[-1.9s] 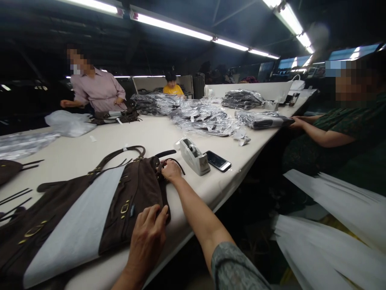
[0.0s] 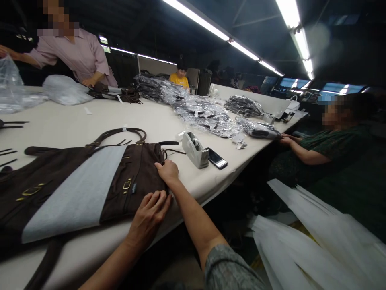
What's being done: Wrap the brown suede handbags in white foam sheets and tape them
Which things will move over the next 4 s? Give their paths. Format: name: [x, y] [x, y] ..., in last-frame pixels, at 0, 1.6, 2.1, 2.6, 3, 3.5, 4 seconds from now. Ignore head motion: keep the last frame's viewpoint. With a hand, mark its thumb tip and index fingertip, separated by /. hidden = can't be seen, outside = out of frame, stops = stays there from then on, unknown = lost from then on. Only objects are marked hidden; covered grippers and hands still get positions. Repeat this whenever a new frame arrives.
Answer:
brown suede handbag with white foam band: [84, 189] [92, 202] [45, 224] [32, 226] [92, 203] [76, 203] [83, 203]
left hand: [162, 206]/[171, 197] outside outside outside outside outside outside

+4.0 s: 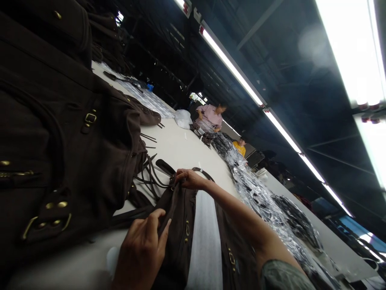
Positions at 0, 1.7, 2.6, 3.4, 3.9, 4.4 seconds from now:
brown suede handbag with white foam band: [204, 238] [206, 255] [202, 255] [202, 246] [201, 244] [206, 250]
left hand: [169, 223]/[166, 218] [166, 218]/[157, 228] [160, 219]/[157, 216] [145, 231]/[134, 252] [136, 223]/[133, 242] [176, 198]/[182, 210]
right hand: [181, 185]/[175, 187] [178, 206]/[173, 215] [161, 216]/[157, 211] [164, 202]/[176, 193] [161, 188]/[178, 186] [162, 181]/[172, 189]

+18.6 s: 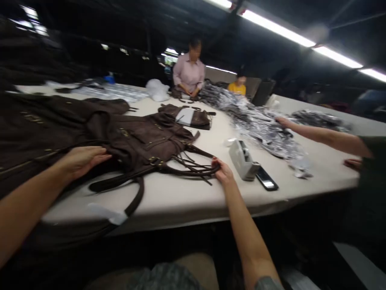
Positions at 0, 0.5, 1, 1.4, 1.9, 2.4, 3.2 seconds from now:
small white foam strip: hidden hidden hidden [80, 197] [72, 181] [61, 161] outside

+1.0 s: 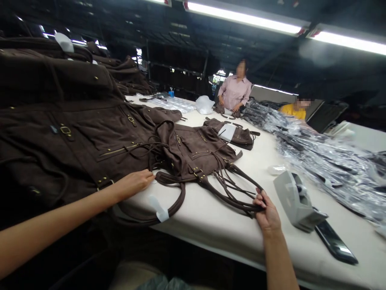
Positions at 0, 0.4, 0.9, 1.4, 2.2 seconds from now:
small white foam strip: hidden [145, 182] [146, 169] [146, 153] [93, 211]
left hand: [149, 180]/[154, 182] [139, 182]/[149, 180] unknown
right hand: [261, 190]/[261, 190] [259, 190]/[260, 191] [258, 191]/[256, 194] [256, 197]/[255, 195] [253, 201]/[251, 198]

